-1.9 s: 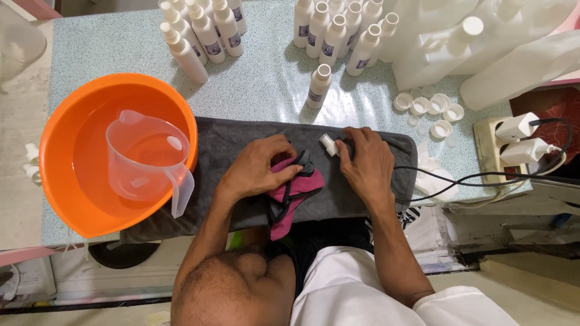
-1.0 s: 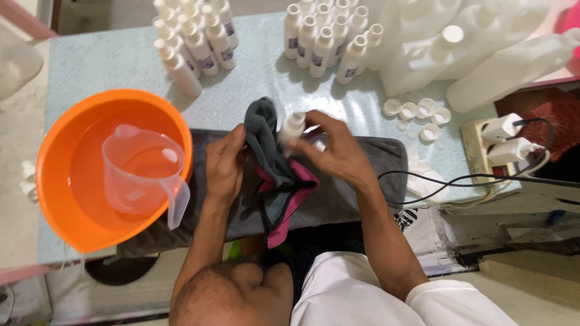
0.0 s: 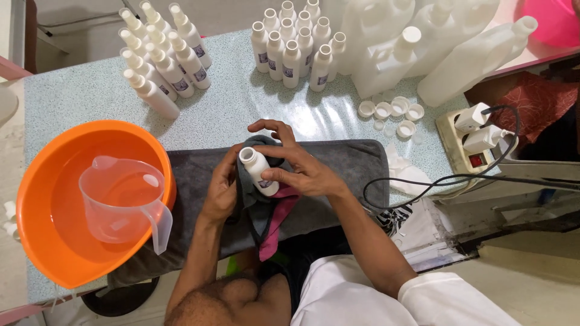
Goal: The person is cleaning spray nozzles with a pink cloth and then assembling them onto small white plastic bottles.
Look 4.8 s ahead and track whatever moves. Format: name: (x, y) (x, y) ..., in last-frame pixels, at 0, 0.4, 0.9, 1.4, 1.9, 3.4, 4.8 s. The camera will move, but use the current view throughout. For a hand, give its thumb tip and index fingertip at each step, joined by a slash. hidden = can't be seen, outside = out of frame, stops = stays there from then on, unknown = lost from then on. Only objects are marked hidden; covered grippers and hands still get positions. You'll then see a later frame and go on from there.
small white plastic bottle: (259, 171) (249, 167) (254, 162) (253, 159) (242, 157) (273, 144) (271, 150)
left hand: (243, 174)/(251, 143) (235, 161)/(245, 159) (242, 167)/(253, 146) (250, 182)/(246, 145) (252, 176)/(248, 145) (240, 165)/(255, 147) outside
right hand: (260, 174)/(243, 151) (242, 177)/(237, 144) (248, 168)/(243, 144) (246, 169)/(242, 140) (291, 136)/(289, 113) (264, 152)/(272, 123) (260, 160)/(267, 129)

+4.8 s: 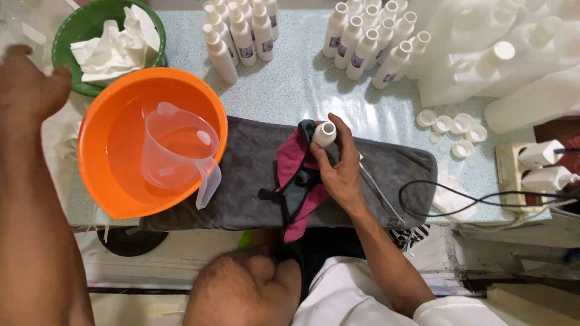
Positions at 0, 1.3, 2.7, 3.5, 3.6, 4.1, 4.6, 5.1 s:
small white plastic bottle: (324, 137) (321, 135) (325, 136) (347, 137) (345, 134) (344, 125) (338, 123) (331, 130)
green plastic bowl: (109, 45) (145, 38) (156, 40) stops
left hand: (65, 68)/(26, 49) (112, 81)/(111, 69) (121, 35)/(108, 38) (313, 145)/(307, 132) (317, 148)/(301, 133) (309, 168)/(295, 159) (294, 168)/(296, 147) (299, 181)/(300, 154)
right hand: (314, 144)/(329, 114) (309, 143)/(322, 118) (311, 144)/(324, 121) (330, 152)/(357, 123) (329, 148)/(354, 120) (334, 137)/(348, 107) (329, 133)/(343, 104) (322, 140)/(341, 109)

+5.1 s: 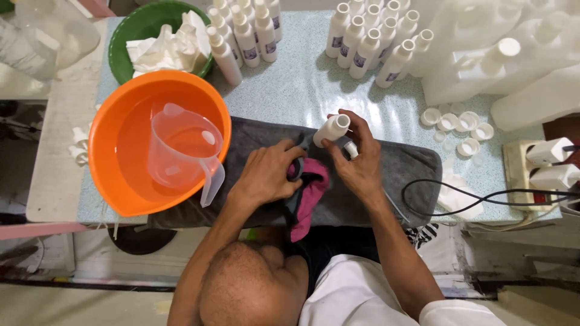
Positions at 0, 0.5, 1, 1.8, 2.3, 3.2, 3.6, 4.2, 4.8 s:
small white plastic bottle: (332, 130) (333, 131) (336, 129) (317, 138) (324, 163) (323, 162) (321, 160) (317, 157) (304, 123)
pink and gray cloth: (306, 190) (305, 194) (306, 195) (309, 197) (314, 202) (314, 202) (313, 202) (311, 202) (297, 191)
white paper tissue: (459, 194) (459, 194) (459, 194) (459, 194) (459, 194) (459, 194) (448, 190) (483, 169) (347, 173)
left hand: (301, 182)/(302, 154) (302, 175)/(308, 158) (324, 173)/(310, 146) (322, 155)/(317, 138) (335, 183)/(330, 162) (329, 186)/(326, 166) (327, 185)/(323, 163) (326, 184)/(323, 164) (316, 144)/(302, 126)
right hand: (323, 141)/(342, 110) (323, 143)/(341, 115) (328, 139)/(349, 110) (313, 156)/(335, 114) (462, 153)/(490, 134) (451, 187)/(459, 159) (441, 198)/(437, 183) (532, 200)/(541, 181) (395, 149)/(388, 141)

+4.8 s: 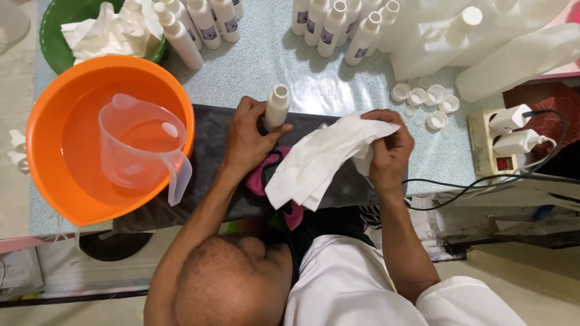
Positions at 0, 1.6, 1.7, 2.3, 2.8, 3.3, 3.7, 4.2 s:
white paper tissue: (324, 156) hidden hidden (79, 33) (90, 27) (72, 31) stops
right hand: (371, 128)/(363, 119) (321, 143)/(320, 133) (321, 148)/(317, 141) (307, 153)/(301, 151) (308, 155)/(302, 154) (317, 152)/(322, 134) (337, 129)/(336, 110) (322, 146)/(338, 119)

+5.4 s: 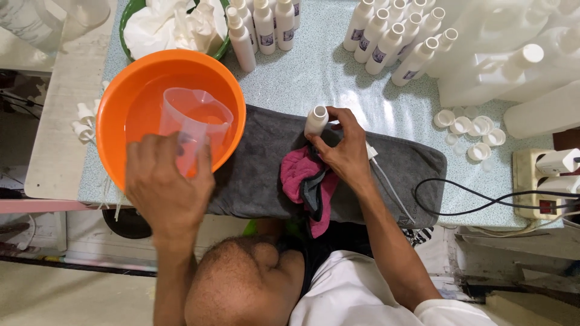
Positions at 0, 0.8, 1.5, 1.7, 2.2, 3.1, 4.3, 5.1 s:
small white plastic bottle: (315, 122) (271, 126) (269, 133) stops
clear plastic measuring jug: (193, 125) (186, 104) (182, 102) (174, 94) (153, 91) (203, 96) (195, 83) (194, 94)
left hand: (204, 134)/(184, 138) (170, 67)/(162, 88) (187, 60)/(164, 80) (162, 47)/(145, 76) (112, 49)/(92, 76) (158, 55)/(147, 92) (136, 47)/(143, 74) (148, 55)/(149, 81)
right hand: (308, 134)/(323, 109) (266, 139)/(275, 115) (263, 145)/(271, 120) (261, 145)/(269, 121) (260, 145)/(268, 120) (261, 142)/(270, 118) (265, 142)/(271, 117) (262, 145)/(266, 120)

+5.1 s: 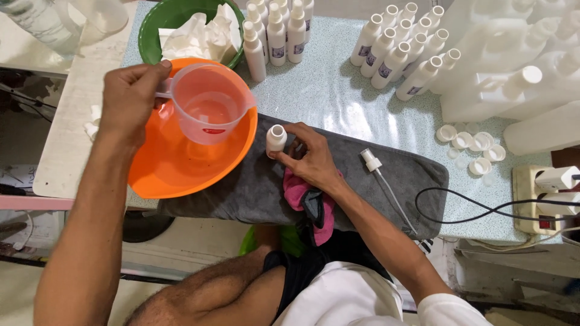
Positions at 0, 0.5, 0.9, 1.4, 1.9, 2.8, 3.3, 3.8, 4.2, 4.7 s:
green plastic bowl: (192, 34) (192, 34) (192, 34) (192, 34) (191, 35) outside (327, 31) (432, 156) (450, 165) (457, 185)
white paper tissue: (193, 38) (193, 38) (193, 38) (193, 38) (193, 38) outside (365, 36) (430, 159) (446, 167) (453, 188)
clear plastic measuring jug: (208, 102) (188, 114) (188, 119) (193, 116) stops
left hand: (170, 65)/(169, 89) (172, 77)/(149, 111) (181, 93)/(154, 123) (155, 25)/(135, 54) (160, 58)/(152, 62) outside (234, 11)/(226, 7) (393, 140)/(388, 106) (409, 158)/(403, 125) (419, 167)/(419, 138)
right hand: (271, 153)/(277, 129) (273, 157)/(275, 132) (273, 159)/(276, 135) (277, 161)/(275, 132) (295, 152)/(280, 126) (317, 144)/(304, 129) (421, 151)/(433, 137) (487, 194)/(495, 181) (536, 215)/(516, 193) (540, 222)/(526, 210)

